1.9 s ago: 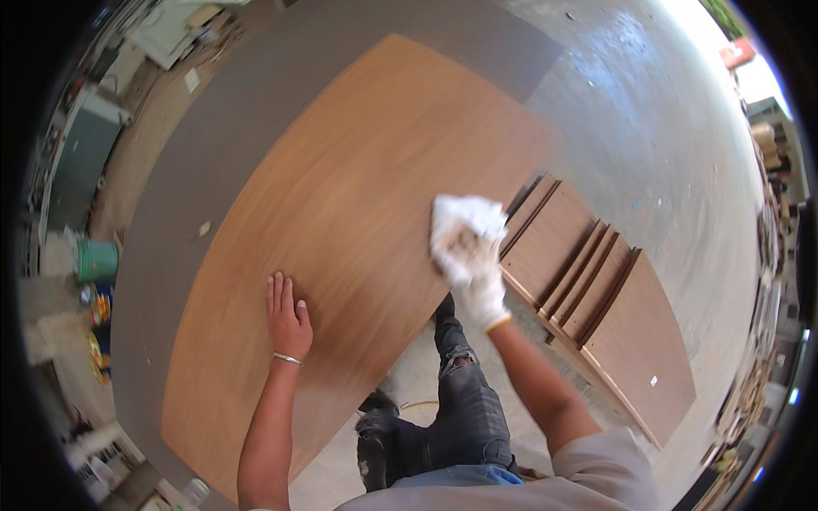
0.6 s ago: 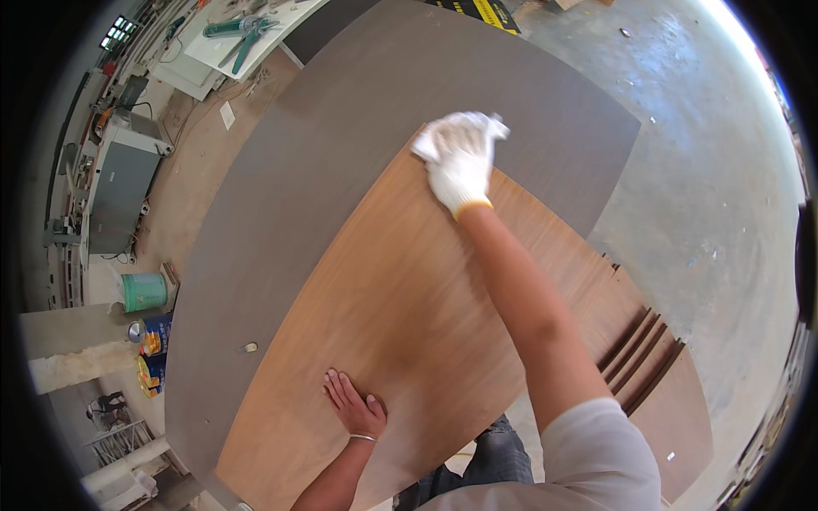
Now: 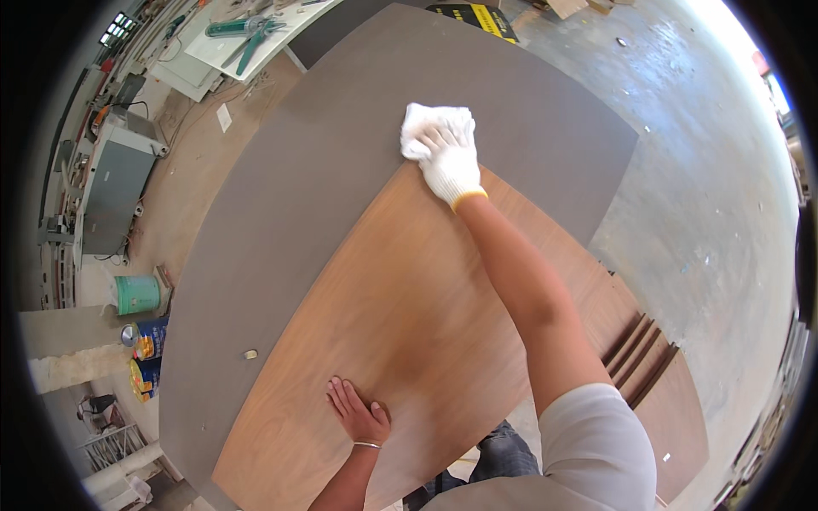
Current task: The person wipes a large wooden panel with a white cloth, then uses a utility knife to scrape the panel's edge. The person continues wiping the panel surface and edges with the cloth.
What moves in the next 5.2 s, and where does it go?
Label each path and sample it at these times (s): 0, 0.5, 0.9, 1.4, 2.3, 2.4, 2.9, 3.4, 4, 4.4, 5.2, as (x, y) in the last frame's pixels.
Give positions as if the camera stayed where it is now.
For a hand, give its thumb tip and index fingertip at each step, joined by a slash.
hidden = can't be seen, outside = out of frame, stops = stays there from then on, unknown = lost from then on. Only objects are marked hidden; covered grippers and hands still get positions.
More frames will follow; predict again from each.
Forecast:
white cloth: (435, 128) (538, 194) (581, 251) (587, 250) (406, 145) (370, 190) (429, 132) (428, 123) (285, 338) (406, 153) (271, 351)
left hand: (374, 400)/(345, 380) (370, 395)/(342, 373) (363, 394)/(336, 374) (371, 398)/(342, 378) (382, 402)/(353, 381) (379, 401)/(350, 382) (388, 400)/(359, 380) (393, 402)/(363, 380) (389, 400)/(362, 381) (386, 401)/(359, 381) (391, 386)/(365, 368)
right hand: (424, 152)/(423, 137) (519, 219)/(524, 194) (574, 281)/(586, 249) (581, 279)/(589, 245) (400, 167)/(391, 160) (382, 173)/(370, 169) (432, 164)/(425, 138) (440, 150)/(436, 126) (296, 357)/(278, 341) (407, 185)/(398, 162) (292, 380)/(273, 365)

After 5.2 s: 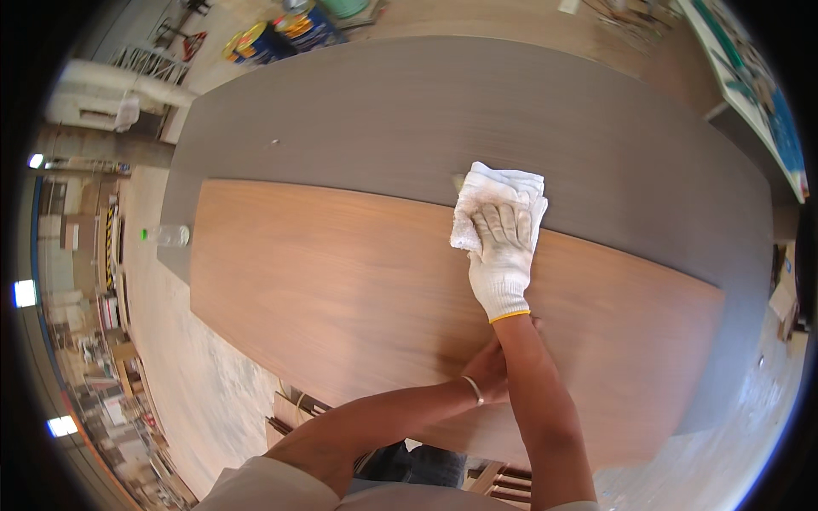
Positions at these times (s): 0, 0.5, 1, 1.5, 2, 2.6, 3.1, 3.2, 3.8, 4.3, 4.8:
white cloth: (498, 204) (354, 180) (241, 161) (339, 176) (446, 186) (490, 193) (552, 231) (548, 236) (539, 245) (544, 245) (549, 247)
utility knife: (459, 183) (459, 183) (459, 183) (459, 183) (459, 183) (459, 183) (459, 183) (459, 183) (459, 183) (334, 143) (225, 190)
large wooden panel: (428, 313) (428, 313) (428, 313) (428, 313) (428, 313) (428, 313) (341, 276) (339, 278) (330, 281) (411, 344) (411, 344)
left hand: (515, 352)/(533, 324) (508, 374)/(519, 349) (307, 318)/(299, 288) (286, 306)/(277, 275) (280, 301)/(271, 272) (282, 300)/(274, 273) (371, 218)/(379, 188) (369, 221)/(377, 192) (365, 236)/(373, 204) (319, 147)/(315, 145) (227, 196)/(228, 197)
right hand: (472, 245)/(480, 212) (349, 220)/(343, 190) (235, 178)/(230, 160) (338, 206)/(327, 185) (434, 216)/(428, 181) (480, 231)/(487, 199) (530, 267)/(542, 239) (525, 272)/(539, 244) (516, 280)/(533, 254) (520, 278)/(540, 251) (533, 277)/(551, 251)

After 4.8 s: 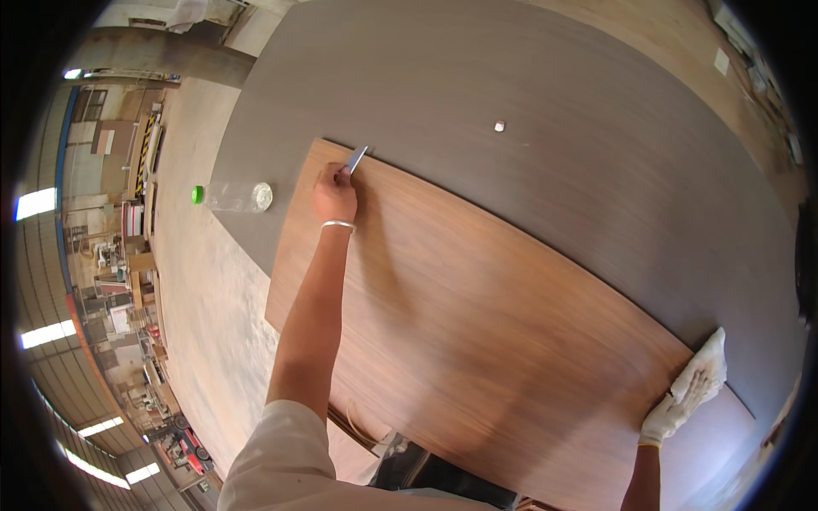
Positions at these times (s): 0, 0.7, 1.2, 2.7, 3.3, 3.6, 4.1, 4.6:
white cloth: (703, 367) (704, 363) (702, 361) (738, 389) stops
utility knife: (351, 165) (368, 162) (386, 168) (535, 238) (575, 263) (613, 278) stops
left hand: (344, 169)/(344, 169) (366, 162)/(364, 163) (381, 171)/(379, 172) (524, 239)/(527, 239) (561, 271)/(568, 267) (597, 282)/(604, 283) (596, 280)/(601, 282) (605, 282)/(607, 284)
right hand: (684, 387)/(701, 368) (682, 385)/(700, 365) (680, 383)/(700, 362) (717, 411)/(735, 391) stops

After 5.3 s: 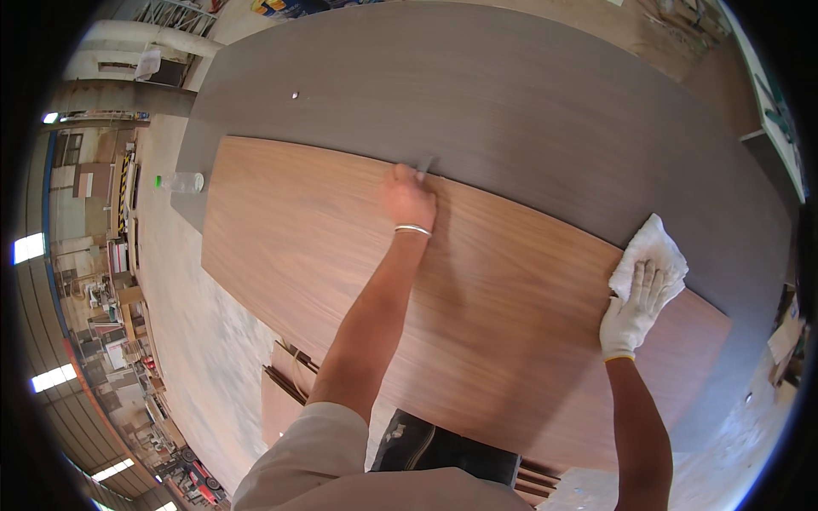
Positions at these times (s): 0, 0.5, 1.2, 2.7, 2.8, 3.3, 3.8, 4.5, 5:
white cloth: (649, 259) (644, 257) (639, 257) (648, 406) (647, 407) (645, 408) (610, 408) (603, 415) (603, 415)
utility knife: (422, 171) (452, 182) (547, 204) (592, 226) (624, 242) (612, 239) (599, 335) (694, 335) (723, 317)
left hand: (417, 179)/(413, 175) (442, 189)/(444, 184) (537, 216)/(539, 209) (583, 234)/(586, 235) (614, 251)/(620, 249) (603, 247)/(607, 246) (598, 329)/(598, 333) (571, 296)/(580, 285) (616, 276)/(632, 249)
right hand: (622, 297)/(642, 260) (614, 294)/(637, 259) (608, 292)/(632, 257) (623, 428)/(639, 416) (623, 428)/(638, 416) (622, 428)/(637, 416) (588, 445)/(602, 421) (695, 345)/(690, 341) (724, 321)/(724, 318)

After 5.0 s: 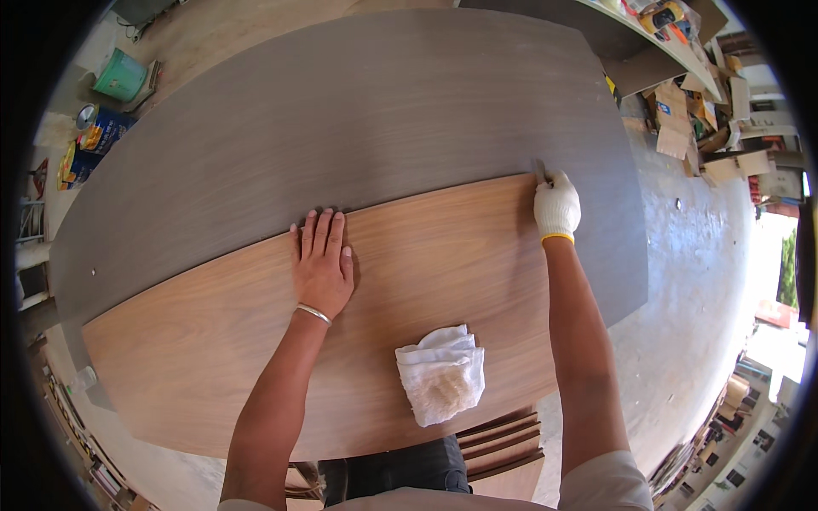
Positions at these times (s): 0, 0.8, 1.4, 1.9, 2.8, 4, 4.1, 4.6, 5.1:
utility knife: (542, 178) (424, 187) (503, 175) (492, 170) (541, 170) (441, 180) (428, 180) (416, 183) (360, 200)
left hand: (344, 248)/(340, 213) (344, 248)/(339, 212) (343, 250)/(339, 213) (341, 251)/(338, 214) (344, 253)/(340, 216) (344, 252)/(341, 215) (343, 252)/(341, 216) (350, 250)/(340, 213) (256, 318)/(239, 284)
right hand: (546, 181)/(546, 177) (434, 195)/(432, 183) (510, 180)/(508, 165) (497, 177)/(499, 162) (542, 176)/(542, 160) (451, 189)/(445, 168) (438, 191)/(433, 170) (423, 190)/(423, 170) (367, 209)/(367, 185)

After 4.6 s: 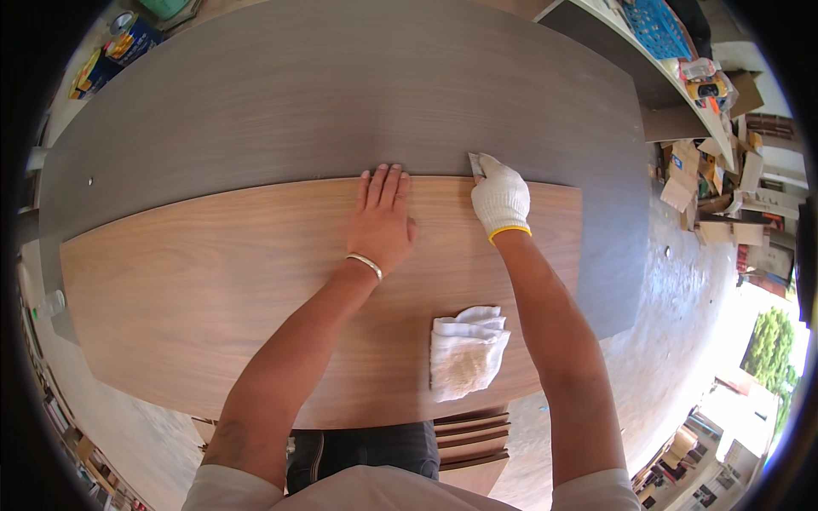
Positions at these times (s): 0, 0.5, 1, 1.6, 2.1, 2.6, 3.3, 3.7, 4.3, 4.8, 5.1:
utility knife: (477, 167) (424, 168) (355, 168) (430, 175) (374, 172) (292, 177) (339, 180) (327, 174) (275, 180) (204, 188) (194, 192)
left hand: (404, 212)/(404, 174) (282, 262)/(275, 221) (119, 308)/(105, 286) (116, 306)/(105, 287) (115, 307)/(104, 288) (119, 309)/(106, 288) (125, 310)/(109, 289) stops
right hand: (483, 175)/(484, 157) (430, 178)/(434, 155) (357, 179)/(361, 156) (430, 182)/(437, 163) (377, 181)/(384, 158) (297, 187)/(305, 163) (338, 190)/(347, 167) (323, 185)/(335, 163) (273, 188)/(282, 164) (204, 198)/(210, 175) (193, 198)/(200, 177)

